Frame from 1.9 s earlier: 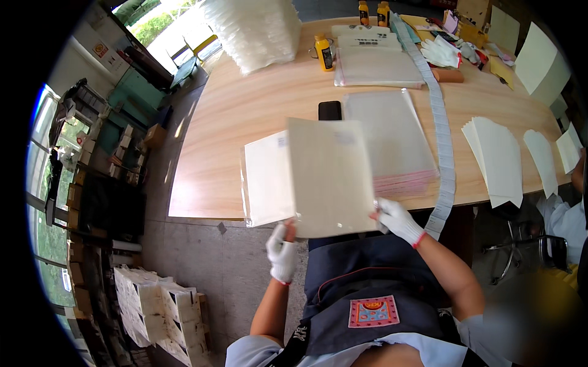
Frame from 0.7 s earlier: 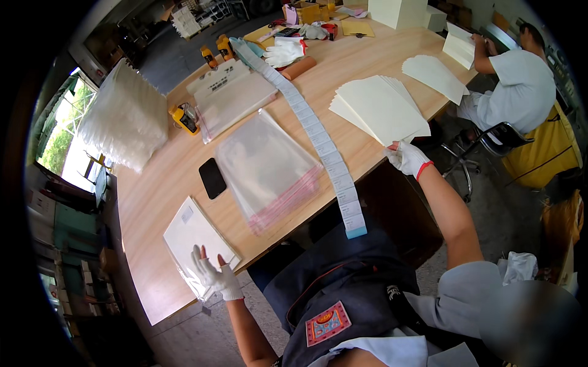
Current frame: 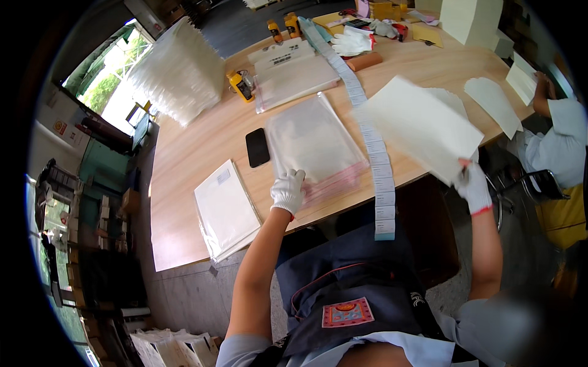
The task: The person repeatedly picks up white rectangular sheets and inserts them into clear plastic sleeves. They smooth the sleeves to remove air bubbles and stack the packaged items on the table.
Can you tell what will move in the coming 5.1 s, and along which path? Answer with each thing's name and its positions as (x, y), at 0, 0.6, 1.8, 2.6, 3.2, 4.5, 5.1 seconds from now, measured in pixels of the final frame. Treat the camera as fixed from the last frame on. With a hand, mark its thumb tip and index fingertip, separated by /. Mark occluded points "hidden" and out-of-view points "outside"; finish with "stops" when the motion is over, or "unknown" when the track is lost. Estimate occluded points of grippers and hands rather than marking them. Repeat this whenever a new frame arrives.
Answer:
white rectangular sheet: (421, 128) (369, 191) (322, 166) (317, 170) (320, 176) (313, 185) (313, 184)
clear plastic sleeve: (314, 147) (310, 143) (322, 168) (318, 172) (321, 179) (312, 186) (312, 185)
left hand: (298, 188)/(301, 180) (296, 184)/(300, 177) (333, 229)/(337, 228) (315, 229)/(321, 233) (308, 239)/(306, 241) (301, 243)/(303, 236) (389, 221)/(391, 223)
right hand: (462, 157)/(459, 149) (413, 221)/(409, 216) (363, 214)/(354, 210) (329, 235)/(328, 229) (394, 217)/(400, 205) (389, 195)/(391, 181) (406, 233)/(410, 226)

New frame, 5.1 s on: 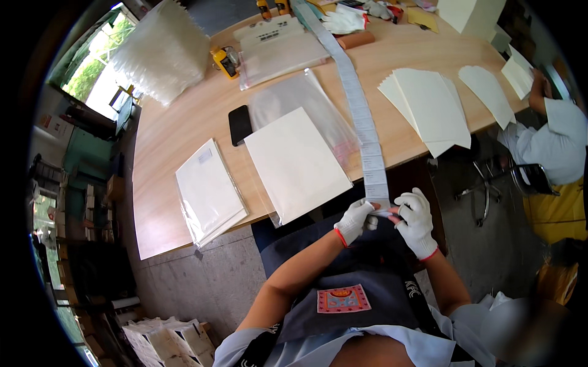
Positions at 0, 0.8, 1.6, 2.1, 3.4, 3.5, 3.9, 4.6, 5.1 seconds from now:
white rectangular sheet: (297, 165) (301, 185) (296, 187) (200, 190) (208, 191) stops
clear plastic sleeve: (295, 166) (299, 186) (294, 187) (199, 192) (207, 192) stops
white rectangular sheet: (434, 106) (434, 106) (434, 106) (434, 106) (434, 106) (431, 105) (428, 99) (354, 173) (340, 173)
clear plastic sleeve: (299, 96) (299, 96) (299, 96) (299, 96) (299, 96) (306, 123) (304, 123) (290, 122) (287, 130)
small printed label: (379, 207) (306, 150) (296, 145) (197, 150) (205, 155) stops
left hand: (376, 203)/(377, 205) (288, 237)/(287, 243) (280, 235)/(281, 225) (195, 234)/(192, 227) (285, 177)/(287, 164) (283, 174)/(285, 163) (292, 175)/(294, 163) (274, 164)/(280, 157) (305, 172)/(304, 165)
right hand: (394, 217)/(398, 210) (309, 139)/(311, 142) (344, 187)/(358, 188) (245, 197)/(254, 197) (437, 133)/(431, 137) (447, 128)/(441, 130) (453, 135)/(453, 130) (400, 201)/(395, 199) (384, 202)/(375, 199)

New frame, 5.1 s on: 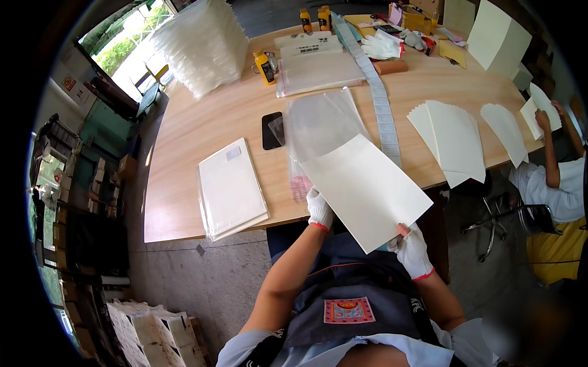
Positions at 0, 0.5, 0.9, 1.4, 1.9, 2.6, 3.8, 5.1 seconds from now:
white rectangular sheet: (367, 190) (333, 178) (319, 171) (319, 171) (323, 178) (316, 183) stops
clear plastic sleeve: (323, 142) (330, 178) (318, 175) (318, 174) (323, 182) (314, 184) stops
long blue strip of labels: (383, 112) (383, 112) (383, 112) (383, 112) (383, 112) (383, 112) (383, 112) (388, 132)
left hand: (330, 185)/(329, 178) (340, 233)/(342, 230) (313, 230)/(318, 231) (306, 233)/(311, 238) (299, 241)/(304, 243) (293, 233)/(292, 239) (288, 231)/(284, 234) (393, 223)/(393, 224)
right hand: (402, 223)/(394, 219) (367, 207)/(363, 205) (344, 221)/(337, 218) (315, 237)/(318, 233) (447, 244)/(452, 245) (363, 210)/(369, 207) (352, 204)/(350, 190) (409, 239)/(415, 233)

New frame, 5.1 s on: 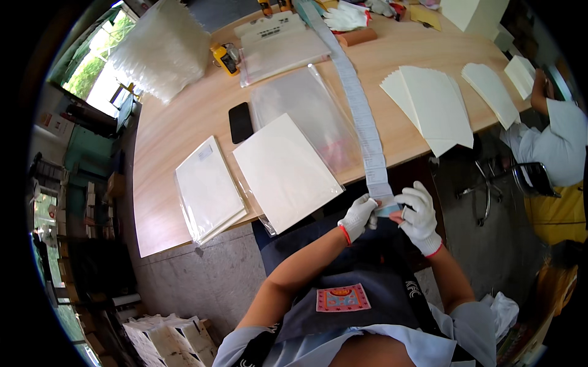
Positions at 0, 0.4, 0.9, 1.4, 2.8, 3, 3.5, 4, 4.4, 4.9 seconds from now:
white rectangular sheet: (287, 172) (286, 172) (296, 188) (287, 192) (209, 190) stops
clear plastic sleeve: (285, 172) (285, 173) (294, 189) (286, 193) (208, 191) stops
white rectangular sheet: (437, 106) (437, 106) (437, 106) (437, 106) (438, 107) (438, 107) (437, 96) (371, 190) (359, 175) (337, 174)
clear plastic sleeve: (303, 106) (303, 106) (303, 106) (303, 106) (303, 106) (303, 106) (303, 106) (295, 115) (292, 120) (285, 121)
small printed label: (388, 206) (346, 181) (300, 147) (289, 148) (207, 156) stops
left hand: (377, 201)/(379, 202) (296, 218)/(300, 219) (292, 242)/(294, 239) (280, 240)/(285, 233) (209, 219)/(192, 210) (224, 211)/(213, 198) (290, 183)/(287, 163) (292, 170)/(293, 160) (279, 171)/(285, 162) (287, 170)/(278, 160)
right hand: (396, 217)/(401, 211) (355, 181)/(354, 178) (297, 140)/(299, 138) (328, 165)/(339, 161) (435, 141)/(426, 144) (430, 137)/(421, 140) (459, 120)/(456, 120) (432, 187)/(418, 179) (408, 200)/(402, 191) (382, 196)/(375, 194)

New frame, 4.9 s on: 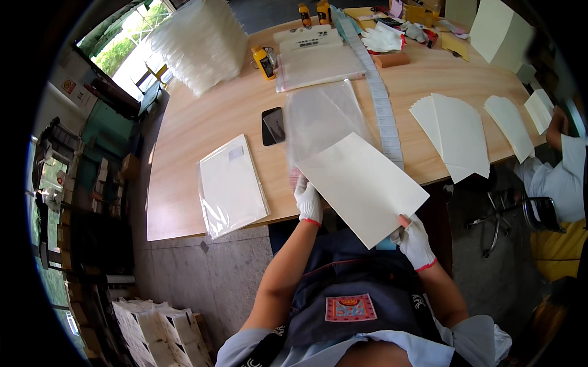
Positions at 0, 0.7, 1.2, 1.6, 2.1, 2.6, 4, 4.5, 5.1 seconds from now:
white rectangular sheet: (364, 188) (334, 160) (333, 162) (335, 163) (334, 166) (332, 168) (327, 174) stops
clear plastic sleeve: (323, 130) (332, 163) (332, 165) (333, 166) (332, 170) (331, 171) (325, 174) stops
long blue strip of labels: (383, 110) (383, 110) (383, 110) (383, 110) (383, 110) (383, 110) (383, 110) (387, 127) (382, 112)
small printed label: hidden hidden hidden hidden hidden hidden hidden (405, 225) (393, 223)
left hand: (313, 178)/(306, 168) (337, 220)/(340, 221) (320, 223)/(326, 227) (319, 226)/(325, 228) (314, 227)/(320, 232) (309, 227)/(315, 231) (314, 231)/(317, 229) (395, 220)/(396, 220) (382, 218)/(385, 217)
right hand: (402, 214)/(395, 212) (375, 200)/(364, 196) (330, 228)/(333, 221) (340, 226)/(341, 222) (352, 224)/(350, 219) (415, 191)/(411, 194) (403, 206)/(413, 202) (407, 235)/(413, 229) (406, 225)/(410, 221)

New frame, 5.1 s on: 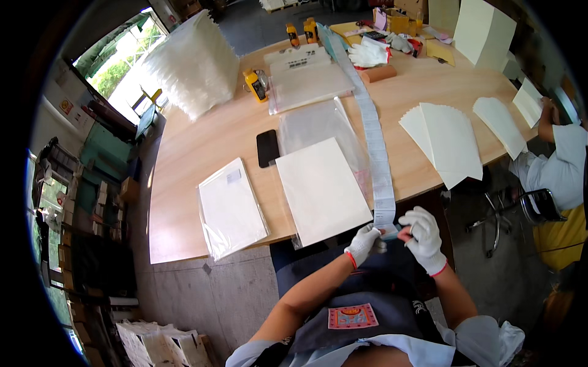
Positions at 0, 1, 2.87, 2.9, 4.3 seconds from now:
white rectangular sheet: (322, 191) (326, 216) (235, 203) (235, 203) hidden
clear plastic sleeve: (321, 192) (325, 217) (234, 203) (234, 203) hidden
white rectangular sheet: (451, 142) (451, 142) (452, 141) (452, 141) (377, 207)
small printed label: (390, 234) (330, 178) (232, 172) (232, 172) hidden
left hand: (380, 230)/(383, 229) (311, 266)/(312, 266) (225, 239)/(209, 228) (228, 237)/(212, 227) (300, 194)/(305, 186)
right hand: (402, 235)/(407, 231) (335, 169)/(336, 169) (444, 171)/(437, 175) (444, 171)/(437, 174) (421, 228)/(412, 223)

